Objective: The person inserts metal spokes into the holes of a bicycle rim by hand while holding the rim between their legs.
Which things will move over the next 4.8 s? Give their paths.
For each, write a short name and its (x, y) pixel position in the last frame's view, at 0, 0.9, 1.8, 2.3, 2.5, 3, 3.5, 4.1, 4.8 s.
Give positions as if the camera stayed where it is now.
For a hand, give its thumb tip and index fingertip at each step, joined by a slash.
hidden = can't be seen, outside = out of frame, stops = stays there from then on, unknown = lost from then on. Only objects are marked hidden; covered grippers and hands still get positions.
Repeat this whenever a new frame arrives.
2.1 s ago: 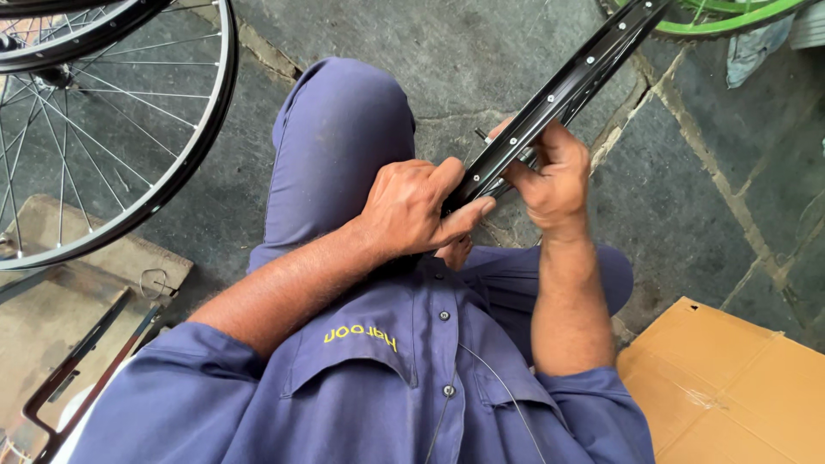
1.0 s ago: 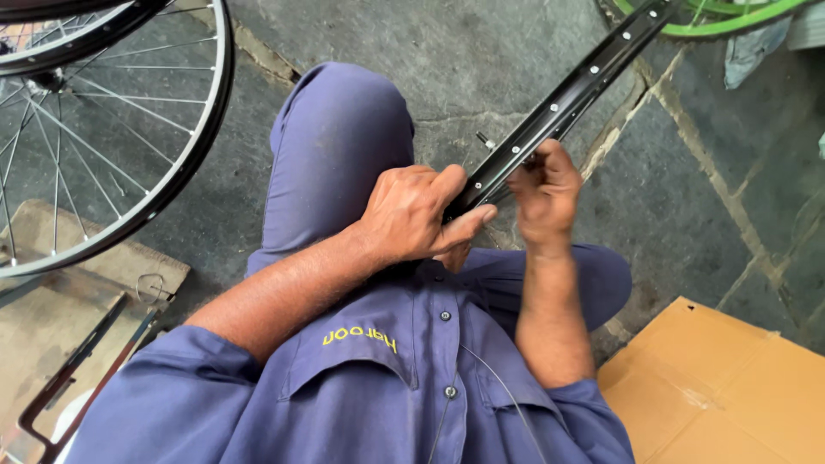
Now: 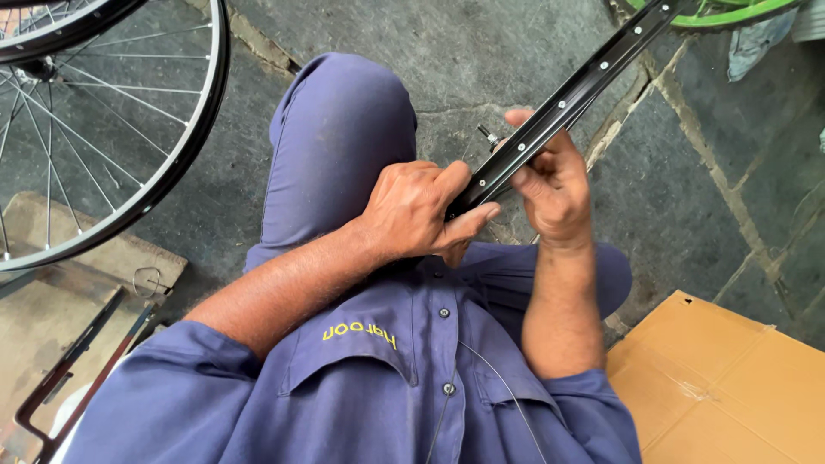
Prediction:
right hand: (521, 163)/(526, 123) (496, 144)/(535, 154) (495, 152)/(509, 133) (540, 148)/(526, 124) (517, 170)/(522, 124) (538, 142)/(518, 127) (528, 150)/(525, 116) (516, 158)/(527, 143) (493, 142)/(527, 154)

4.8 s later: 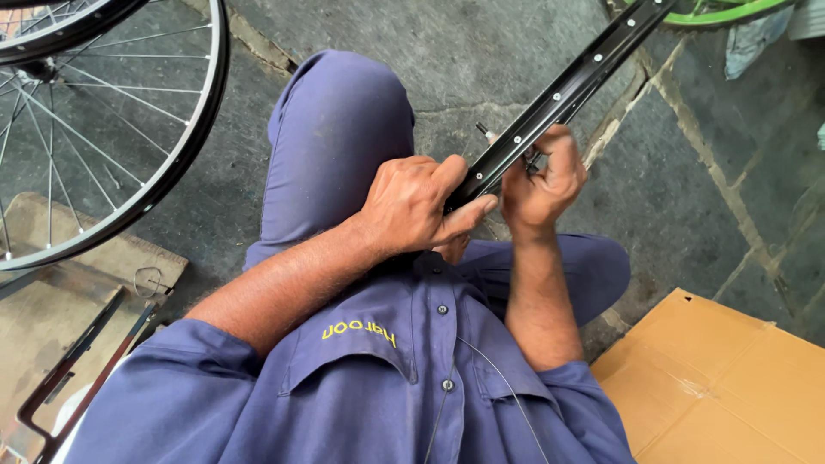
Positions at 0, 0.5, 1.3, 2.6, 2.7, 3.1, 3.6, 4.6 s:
black spoked bicycle wheel: (554, 108) (555, 109) (546, 126) (547, 164) (554, 155) (552, 132) (545, 113) (549, 98)
small metal spoke wrench: (531, 160) (536, 155) (493, 150) (455, 140) (486, 139) (487, 142) (509, 150) (513, 144)
left hand: (493, 209)/(447, 194) (492, 206)/(447, 191) (500, 144)/(532, 36) (467, 211)/(459, 107) (467, 211)/(459, 110) (465, 215)/(443, 95) (490, 222)/(461, 98) (491, 221)/(459, 95)
right hand: (492, 142)/(527, 154) (495, 148)/(506, 129) (496, 152)/(496, 136) (447, 136)/(463, 115) (473, 169)/(468, 139) (468, 156)/(481, 142) (467, 117)/(506, 124) (480, 112)/(509, 129)

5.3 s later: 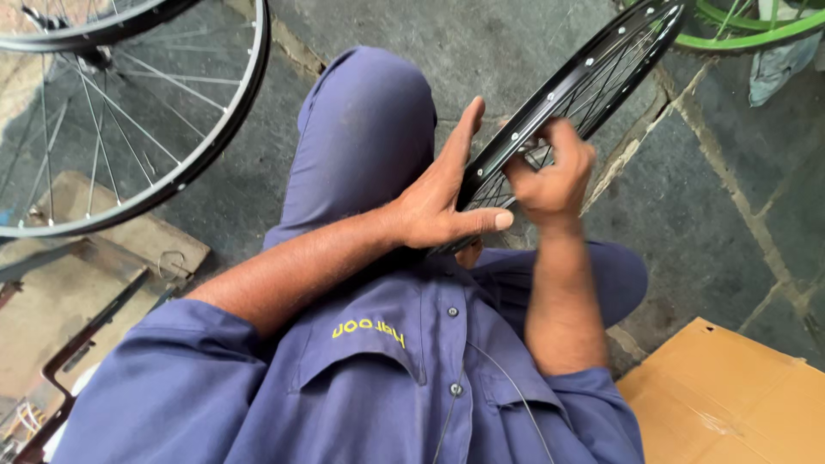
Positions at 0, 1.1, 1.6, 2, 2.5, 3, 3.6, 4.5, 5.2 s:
small metal spoke wrench: (532, 147) (539, 163) (538, 157) (537, 153) (539, 155) (530, 158) (521, 151) (535, 139) (529, 146)
left hand: (503, 225)/(473, 99) (505, 234)/(481, 109) (539, 203)/(524, 84) (503, 189)/(524, 101) (510, 219)/(493, 101) (508, 228)/(485, 99) (508, 224)/(475, 96) (508, 220)/(475, 94) (506, 220)/(473, 101)
right hand: (515, 126)/(546, 114) (514, 145)/(531, 136) (533, 168)/(545, 150) (545, 154)/(555, 141) (494, 149)/(504, 118) (548, 149)/(534, 109) (492, 140)/(488, 107) (521, 141)/(528, 126) (511, 145)/(524, 131)

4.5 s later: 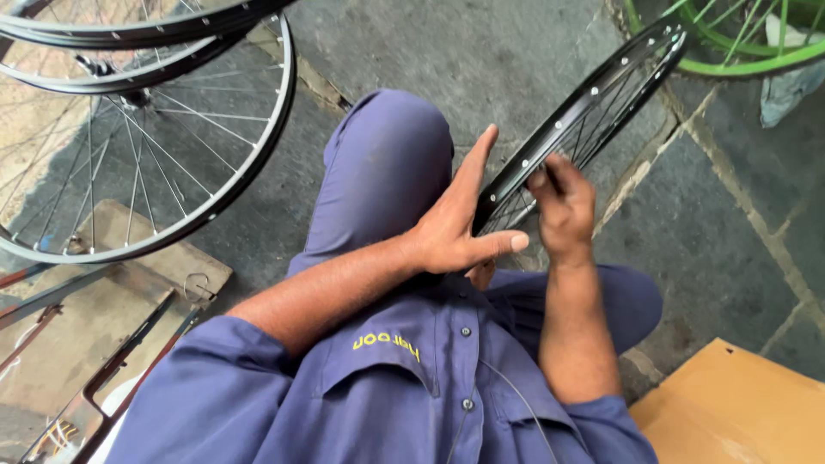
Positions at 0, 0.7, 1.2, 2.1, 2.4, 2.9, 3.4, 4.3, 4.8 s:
black spoked bicycle wheel: (574, 133) (572, 143) (567, 138) (564, 138) (567, 138) (563, 138) (564, 137) (561, 140) (555, 140)
small metal spoke wrench: (541, 169) (536, 175) (532, 184) (536, 177) (543, 180) (531, 182) (534, 186) (531, 179) (526, 184)
right hand: (528, 171)/(535, 157) (518, 174)/(531, 161) (505, 159)/(536, 179) (518, 174)/(532, 162) (506, 185)/(514, 157) (540, 173)/(537, 161) (497, 164)/(535, 180) (519, 175)/(529, 165) (503, 162)/(528, 170)

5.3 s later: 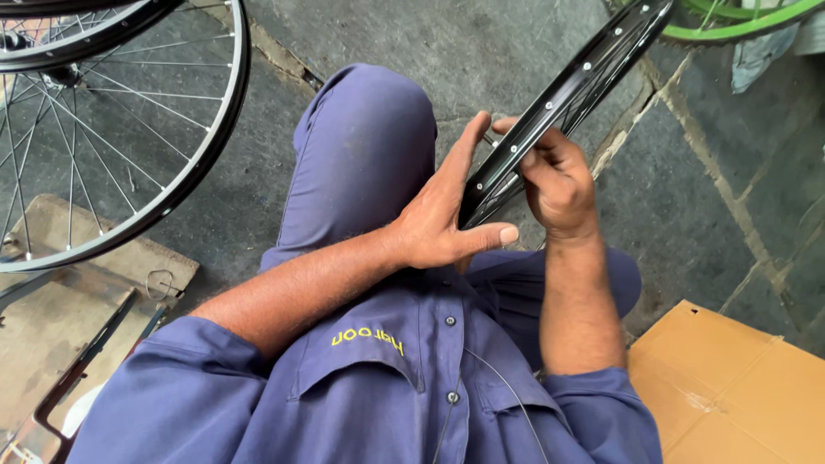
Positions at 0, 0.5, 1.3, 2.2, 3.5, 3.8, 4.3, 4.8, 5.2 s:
black spoked bicycle wheel: (561, 116) (565, 117) (566, 119) (600, 156) (586, 146) (592, 139) (576, 156) (587, 170) (584, 180)
small metal spoke wrench: (527, 166) (534, 169) (530, 169) hidden (550, 199) (550, 193) (523, 183) (511, 178) (486, 172)
left hand: (508, 239)/(476, 114) (510, 243)/(481, 115) (510, 242)/(482, 117) (496, 258)/(540, 169) (491, 249)/(509, 144) (497, 249)/(512, 143) (526, 194)/(565, 99) (495, 234)/(511, 134) (498, 243)/(503, 135)
right hand: (530, 145)/(519, 125) (491, 143)/(532, 158) (490, 144)/(525, 156) (547, 197)/(547, 180) (512, 169)/(528, 155) (514, 167)/(539, 175) (520, 187)/(528, 169) (503, 165)/(498, 147) (473, 157)/(502, 148)

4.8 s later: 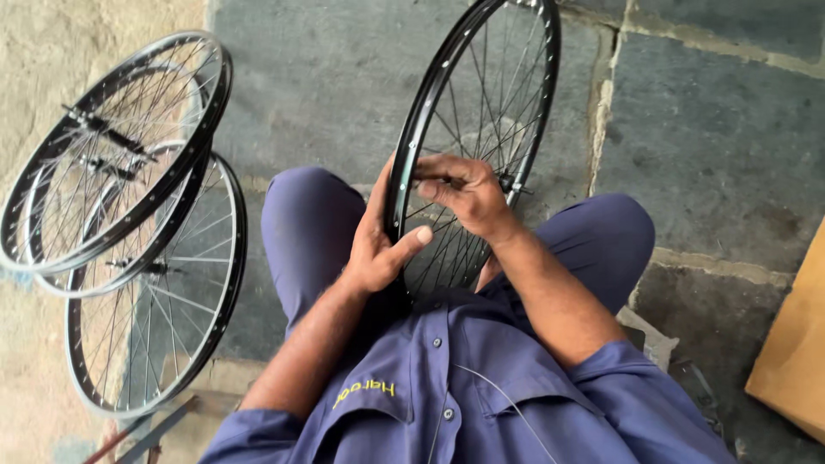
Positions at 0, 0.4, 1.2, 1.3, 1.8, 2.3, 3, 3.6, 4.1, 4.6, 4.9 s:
black spoked bicycle wheel: (477, 144) (484, 152) (460, 138) (457, 142) (439, 138) (450, 143) (435, 138) (429, 128) stops
small metal spoke wrench: (441, 182) (423, 188) (436, 178) (438, 179) (445, 182) (439, 184) (445, 181) (454, 173) stops
left hand: (430, 234)/(402, 154) (438, 239)/(399, 158) (435, 233)/(377, 156) (438, 233)/(374, 155) (434, 234)/(375, 153) (435, 243)/(379, 158) (437, 235)/(373, 155) (440, 235)/(378, 152) stops
right hand: (425, 176)/(417, 166) (407, 183)/(422, 164) (415, 183)/(427, 162) (424, 173)/(423, 153) (423, 186)/(439, 169) (424, 177)/(434, 159) (410, 170)/(419, 157) (424, 188)/(425, 156) (418, 169)/(419, 150) (416, 171)/(445, 167) (442, 165)/(436, 149)

